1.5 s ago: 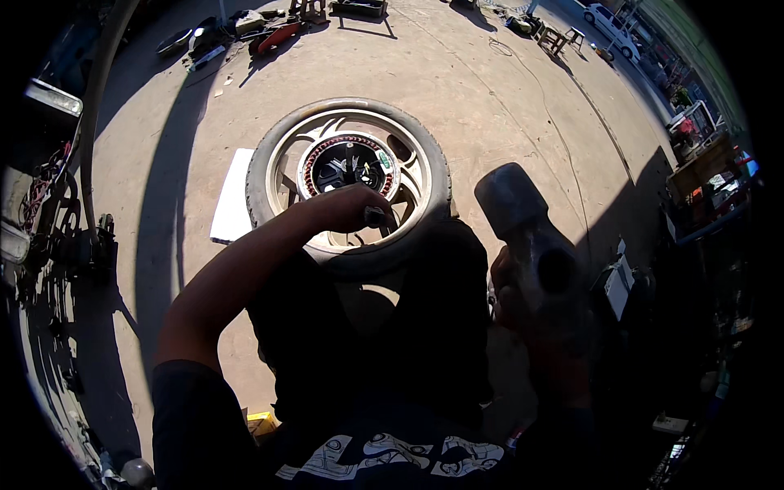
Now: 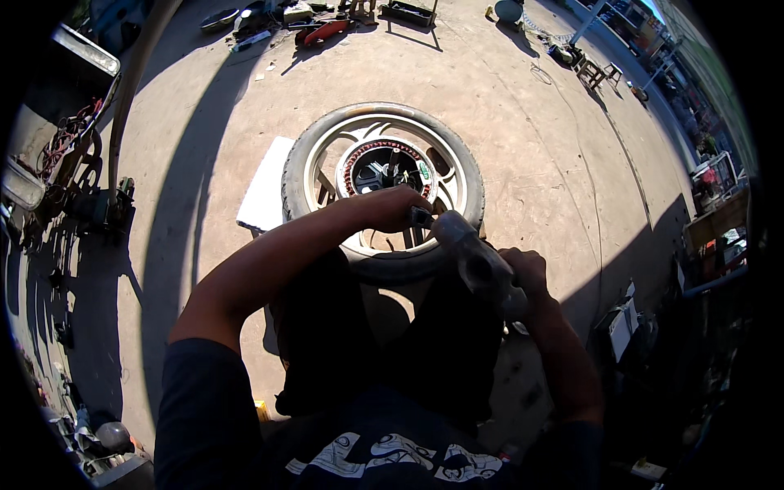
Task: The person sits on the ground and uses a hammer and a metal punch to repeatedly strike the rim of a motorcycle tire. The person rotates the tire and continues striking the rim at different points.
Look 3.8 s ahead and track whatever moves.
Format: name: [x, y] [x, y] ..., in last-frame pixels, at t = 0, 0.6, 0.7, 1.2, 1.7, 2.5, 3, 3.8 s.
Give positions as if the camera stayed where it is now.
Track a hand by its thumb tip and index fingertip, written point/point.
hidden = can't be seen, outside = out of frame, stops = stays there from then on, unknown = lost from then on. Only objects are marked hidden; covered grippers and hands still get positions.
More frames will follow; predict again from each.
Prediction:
ball-peen hammer: [488, 272] [590, 298] [486, 267] [554, 252] [513, 246] [521, 237] [533, 254] [550, 309]
metal punch with socket end: [423, 218] [424, 221] [422, 215] [424, 223] [430, 226] [381, 137] [403, 185] [413, 239]
left hand: [417, 224]/[424, 224] [421, 229]/[422, 227] [424, 227]/[426, 223] [429, 233]/[422, 230] [443, 233]/[431, 228] [395, 102]/[384, 132] [415, 144]/[401, 175] [424, 200]/[410, 222]
right hand: [481, 277]/[495, 272] [521, 309]/[524, 290] [489, 283]/[498, 273] [523, 284]/[526, 283] [502, 262]/[506, 276] [520, 244]/[514, 264] [533, 252]/[524, 275] [555, 313]/[539, 316]

